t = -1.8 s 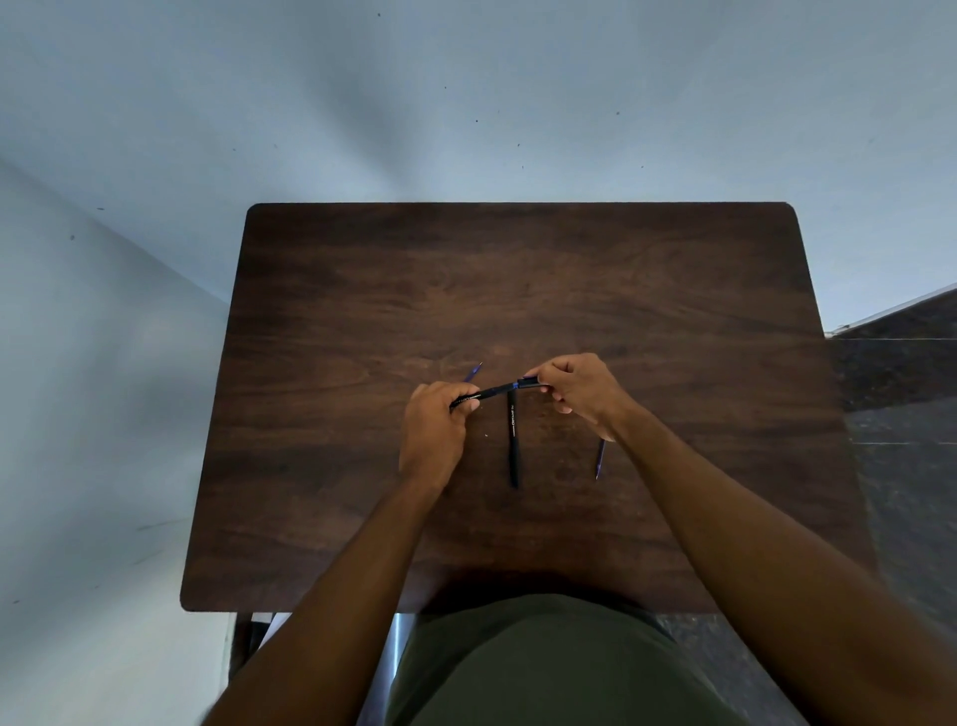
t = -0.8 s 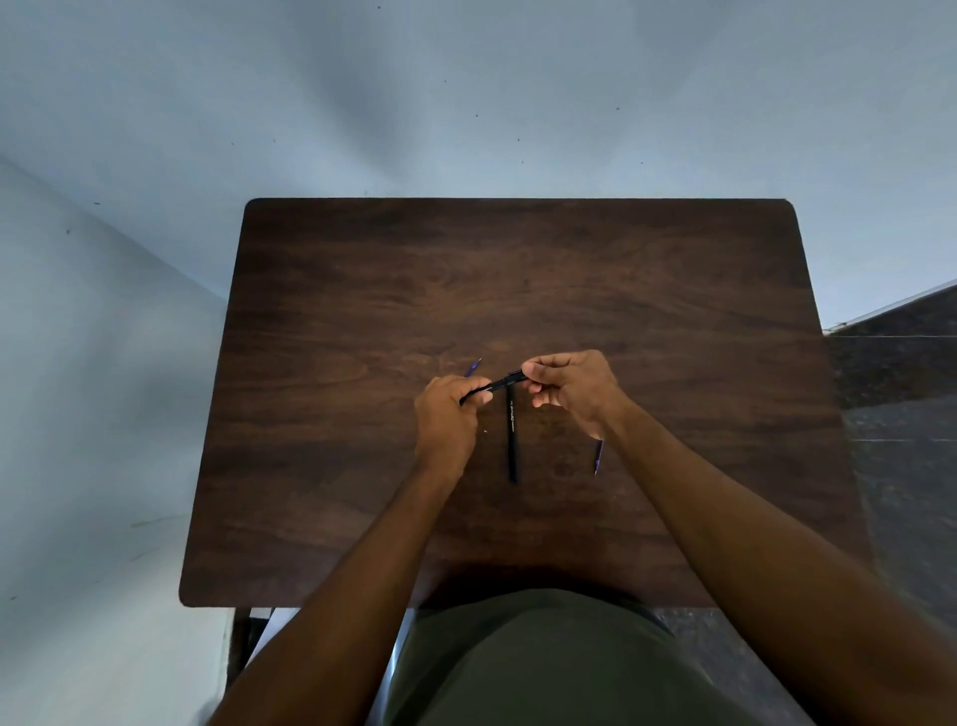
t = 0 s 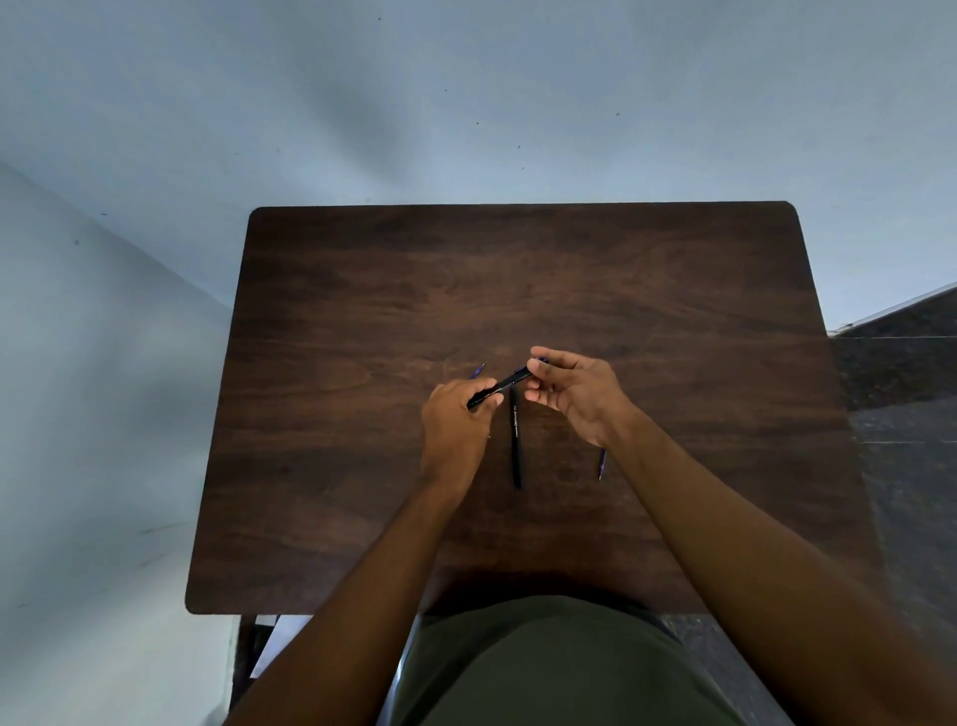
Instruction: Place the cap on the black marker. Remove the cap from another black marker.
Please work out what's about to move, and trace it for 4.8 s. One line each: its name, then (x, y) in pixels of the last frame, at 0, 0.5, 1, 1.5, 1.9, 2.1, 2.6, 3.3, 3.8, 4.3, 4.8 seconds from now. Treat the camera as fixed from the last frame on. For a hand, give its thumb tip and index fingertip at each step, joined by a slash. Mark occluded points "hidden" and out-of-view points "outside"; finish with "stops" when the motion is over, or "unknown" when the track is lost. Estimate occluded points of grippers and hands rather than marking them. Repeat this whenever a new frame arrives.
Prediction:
black marker: (504, 385) (506, 406) (518, 401) (579, 363) (581, 356) stops
black marker cap: (532, 368) (515, 363) (516, 363) (578, 329) (578, 323) (573, 317) stops
black marker barrel: (516, 428) (516, 428) (516, 428) (516, 428) (516, 428) (516, 428) (516, 428) (516, 428) (510, 417) (515, 387) (519, 390)
black marker cap: (517, 470) (517, 470) (517, 470) (517, 470) (517, 470) (517, 470) (517, 470) (517, 470) (510, 462) (508, 439) (476, 416)
left hand: (495, 395)/(491, 379) (509, 409)/(506, 405) (518, 408)/(515, 403) (506, 422)/(503, 413) (511, 420)/(504, 413) (511, 426)/(504, 423) (517, 428)/(509, 432) (497, 431)/(501, 432) (488, 433)/(498, 430) (503, 411)/(516, 427) (504, 411)/(501, 401)
right hand: (531, 369)/(527, 358) (507, 389)/(515, 391) (516, 390)/(518, 394) (571, 353)/(581, 354) (569, 346)/(582, 351) (566, 340)/(575, 348) (563, 338)/(580, 349) (506, 435)/(523, 445) (504, 433)/(514, 438) (516, 401)/(519, 410) (516, 402)/(511, 375)

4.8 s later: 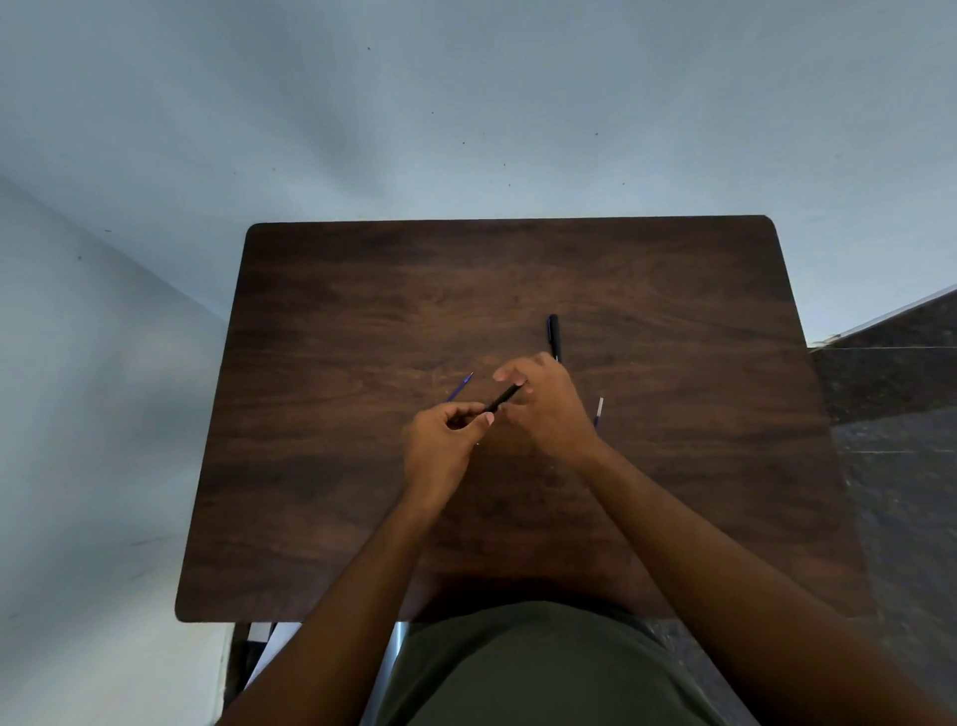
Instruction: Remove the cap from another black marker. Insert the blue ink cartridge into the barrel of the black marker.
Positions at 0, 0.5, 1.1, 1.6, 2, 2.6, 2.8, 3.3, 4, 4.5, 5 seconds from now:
black marker barrel: (504, 397) (495, 404) (495, 413) (505, 397) (525, 421) (534, 447) (534, 449) (524, 455) (521, 463) stops
black marker cap: (462, 422) (463, 387) (464, 388) (460, 374) (460, 394) (480, 434) (483, 431) hidden hidden hidden hidden
black and blue marker tip: hidden hidden hidden hidden (501, 390) (516, 399) (514, 401) (504, 410) stops
left hand: (489, 417)/(486, 407) (476, 393)/(477, 390) (460, 381)/(477, 383) (452, 366)/(469, 365) (459, 383)/(471, 388) (489, 427)/(480, 426) (487, 424)/(481, 423) (490, 395)/(506, 394) (500, 408)/(503, 407) (489, 408)/(509, 400) (507, 405)/(504, 399)
right hand: (501, 408)/(496, 382) (484, 409)/(488, 417) (491, 405)/(486, 431) (488, 398)/(482, 413) (515, 418)/(502, 422) (523, 429)/(521, 427) (523, 432)/(522, 430) (517, 432)/(503, 437) (508, 442)/(502, 447) stops

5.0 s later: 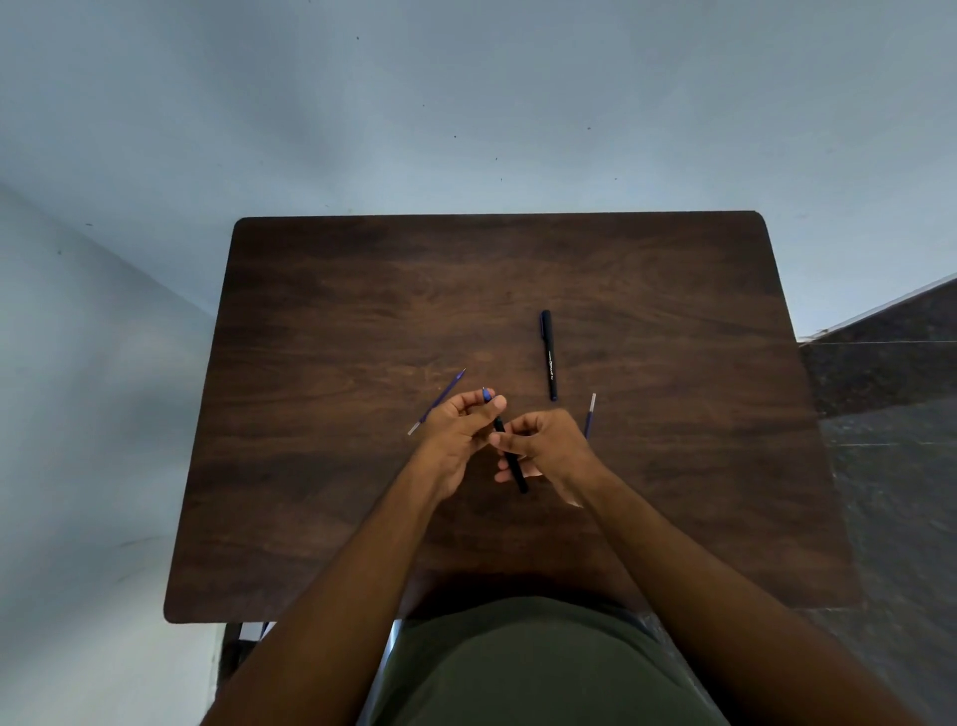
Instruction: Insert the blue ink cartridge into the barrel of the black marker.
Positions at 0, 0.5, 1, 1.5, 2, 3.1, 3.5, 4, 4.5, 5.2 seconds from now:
black marker barrel: (513, 463) (513, 465) (514, 464) (512, 465) (515, 468) (523, 476) (545, 467) (539, 469) (528, 464) (521, 474)
black and blue marker tip: (492, 409) (491, 410) (494, 410) (494, 411) (493, 404) (482, 369) (492, 411) (498, 420) (512, 428) (512, 428)
blue ink cartridge: hidden hidden hidden hidden hidden (499, 421) (532, 414) (520, 418) (509, 410) (492, 426)
left hand: (500, 401)/(497, 396) (499, 407)/(499, 407) (483, 411)/(502, 407) (487, 407)/(498, 398) (502, 407)/(497, 405) (483, 367)/(489, 366) (496, 416)/(485, 407) (507, 425)/(494, 409) (495, 425)/(499, 421) (486, 408)/(494, 415)
right hand: (496, 442)/(497, 439) (495, 444)/(497, 441) (496, 444)/(501, 442) (495, 443)/(498, 440) (497, 446)/(500, 443) (506, 462)/(509, 455) (529, 449)/(535, 448) (524, 452)/(529, 452) (518, 446)/(517, 446) (504, 453)/(504, 453)

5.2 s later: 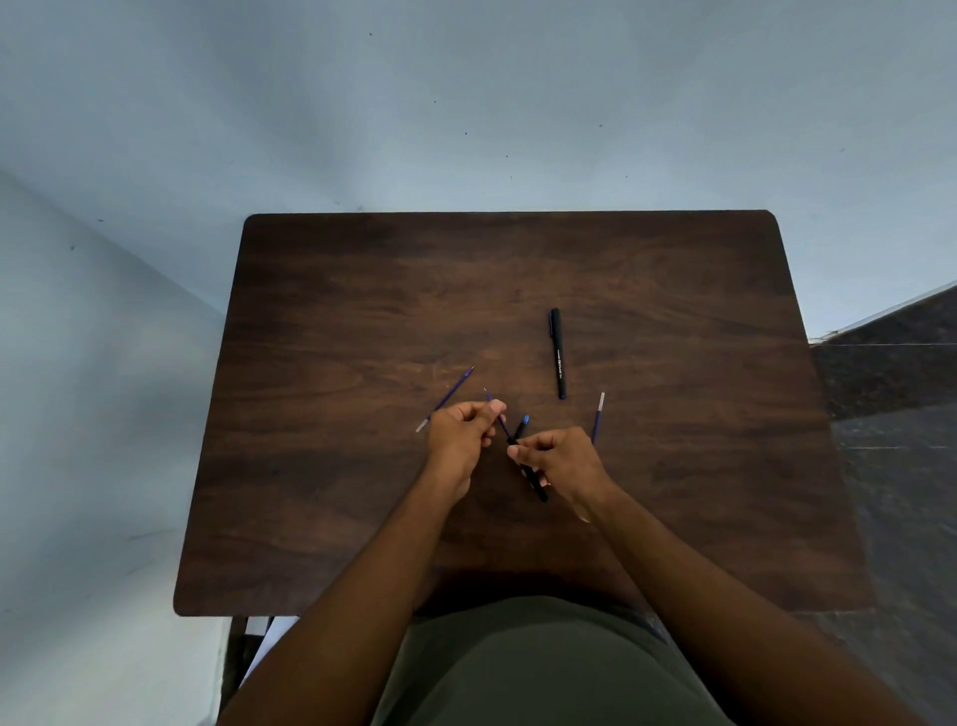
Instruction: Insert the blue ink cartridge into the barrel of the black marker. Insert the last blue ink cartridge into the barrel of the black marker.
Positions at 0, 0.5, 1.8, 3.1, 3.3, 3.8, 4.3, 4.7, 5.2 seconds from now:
black marker barrel: (529, 472) (522, 470) (502, 458) (516, 443) (515, 445) (525, 427) (515, 422) (503, 412) (510, 419)
blue ink cartridge: (501, 424) (456, 378) (447, 381) (432, 394) stops
blue ink cartridge: (597, 427) (597, 427) (597, 427) (597, 427) (597, 427) (597, 427) (598, 427) (576, 413) (560, 414)
left hand: (494, 406)/(502, 412) (447, 350)/(459, 348) (448, 376)/(445, 369) (520, 450)/(517, 430) (517, 454)/(517, 439) (531, 429)/(522, 414) (516, 420)/(515, 409) (490, 413)/(492, 408) (498, 416)/(503, 408)
right hand: (513, 450)/(512, 451) (503, 449)/(504, 447) (499, 441)/(501, 440) (518, 434)/(525, 424) (526, 427)/(528, 429) (581, 425)/(598, 440) (573, 424)/(582, 432) (572, 418)/(564, 414) (551, 407)/(540, 402)

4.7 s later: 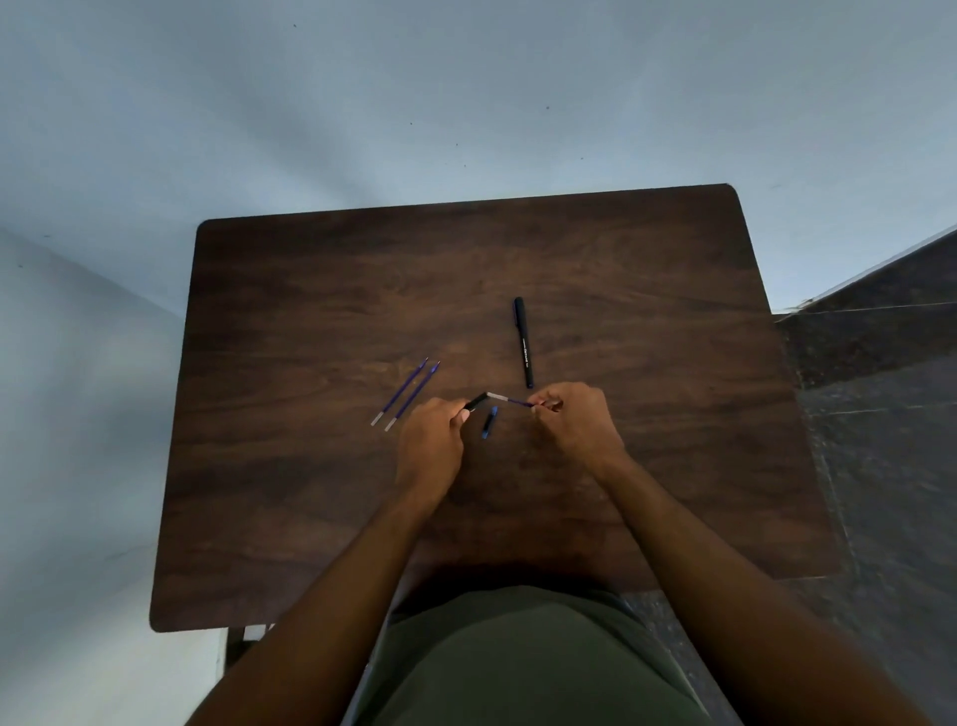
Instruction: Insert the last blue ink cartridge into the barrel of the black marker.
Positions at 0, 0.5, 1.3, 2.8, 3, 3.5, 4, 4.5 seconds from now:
black marker barrel: (470, 406) (476, 413) (462, 417) (449, 425) stops
black and blue marker tip: (489, 422) (489, 422) (489, 422) (505, 388) stops
blue ink cartridge: (531, 404) (513, 406) (491, 400) (477, 407) stops
left hand: (456, 408)/(460, 402) (463, 411)/(470, 402) (461, 416)/(463, 401) (454, 431)/(448, 414) stops
right hand: (537, 407)/(531, 403) (515, 398)/(504, 394) (511, 391)/(504, 394) (518, 382)/(514, 385) (521, 381)/(515, 385) (522, 380)/(518, 385) (515, 384)/(512, 386) (513, 387)/(509, 390)

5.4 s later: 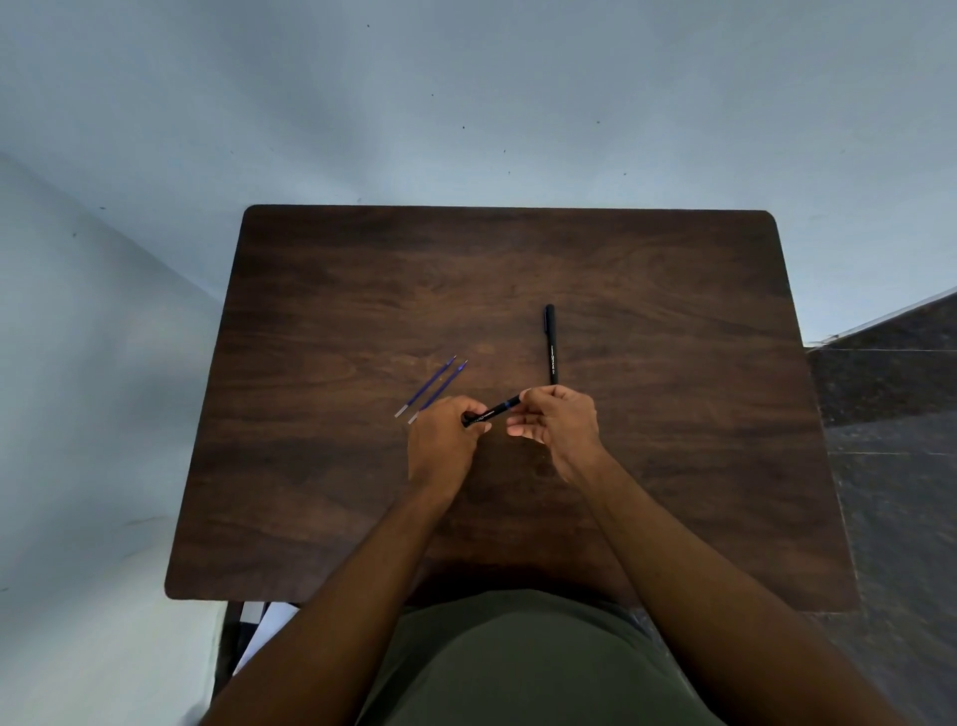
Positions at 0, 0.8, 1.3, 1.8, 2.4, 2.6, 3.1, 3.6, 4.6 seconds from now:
right hand: (526, 398)/(521, 401) (517, 390)/(517, 394) (516, 385)/(527, 417) (516, 387)/(527, 423) (518, 388)/(532, 432) (516, 400)/(525, 425) stops

